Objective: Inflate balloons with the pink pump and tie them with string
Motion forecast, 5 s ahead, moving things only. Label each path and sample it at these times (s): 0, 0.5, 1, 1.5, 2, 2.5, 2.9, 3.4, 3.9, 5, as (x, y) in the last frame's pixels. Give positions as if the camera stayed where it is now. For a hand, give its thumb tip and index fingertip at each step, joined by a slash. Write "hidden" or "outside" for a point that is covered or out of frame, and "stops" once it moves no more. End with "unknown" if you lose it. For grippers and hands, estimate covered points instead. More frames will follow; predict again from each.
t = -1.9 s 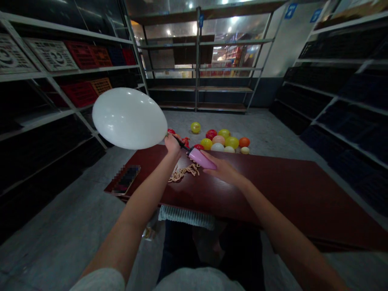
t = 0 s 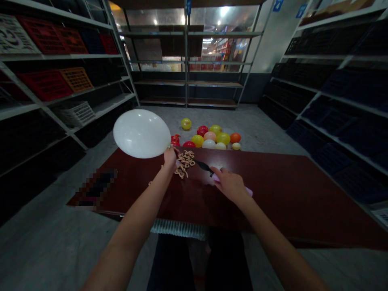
white balloon: (142, 133) (180, 129) (214, 126) (205, 132) (219, 131) (214, 131) (218, 131) (216, 125) (199, 125) (198, 124)
pink hand pump: (219, 177) (228, 180) (222, 176) stops
short piece of beige string: hidden hidden hidden hidden hidden hidden (203, 154) (207, 138) (200, 134) hidden
right hand: (216, 180)/(212, 168) (215, 176)/(213, 173) (208, 155)/(201, 148) (208, 155)/(206, 158) (211, 152)/(208, 153) (211, 151)/(209, 152) (212, 148)/(210, 150) (212, 139)/(211, 142) (200, 134)/(198, 136) (207, 126)/(204, 135)

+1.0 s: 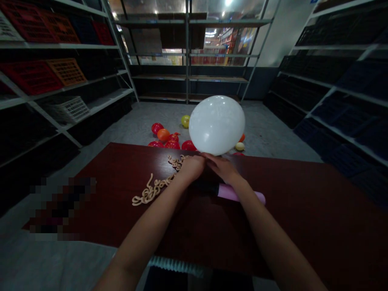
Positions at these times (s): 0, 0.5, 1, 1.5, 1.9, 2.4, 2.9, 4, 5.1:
white balloon: (216, 125) (205, 134) (223, 132) (217, 132) (221, 133) (220, 125) (197, 125) (195, 123) (219, 109)
short piece of beige string: hidden hidden hidden hidden (202, 162) (207, 142) (199, 136) hidden (198, 132)
left hand: (203, 164)/(204, 166) (205, 166)/(200, 168) (184, 157)/(183, 158) (191, 171)/(191, 170) (198, 145)/(201, 153) (212, 132)/(211, 131) (202, 136)/(206, 130) (203, 142)/(213, 137) (201, 125)/(201, 125)
right hand: (209, 162)/(200, 153) (208, 162)/(205, 165) (212, 158)/(208, 159) (212, 157)/(209, 159) (214, 155)/(211, 156) (214, 143)/(212, 146) (198, 137)/(195, 139) (208, 127)/(204, 138) (194, 141)/(195, 140)

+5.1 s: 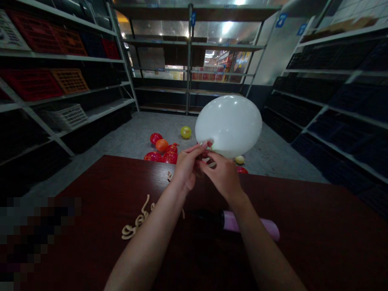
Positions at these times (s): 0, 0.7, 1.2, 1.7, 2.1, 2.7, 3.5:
white balloon: (229, 126) (214, 137) (200, 145) (213, 143) (214, 144) (218, 141) (220, 146)
short piece of beige string: (205, 150) (216, 154) (227, 163) (223, 159) (214, 156) stops
left hand: (210, 144)/(209, 143) (215, 154)/(216, 155) (223, 162)/(222, 166) (218, 156)/(215, 157) (212, 152)/(210, 154) (214, 152)/(213, 156) (217, 152)/(211, 157)
right hand: (199, 160)/(200, 158) (227, 147)/(227, 155) (226, 153)/(227, 160) (226, 148)/(224, 159) (219, 160)/(215, 158) (218, 161)/(214, 160) (214, 152)/(211, 160)

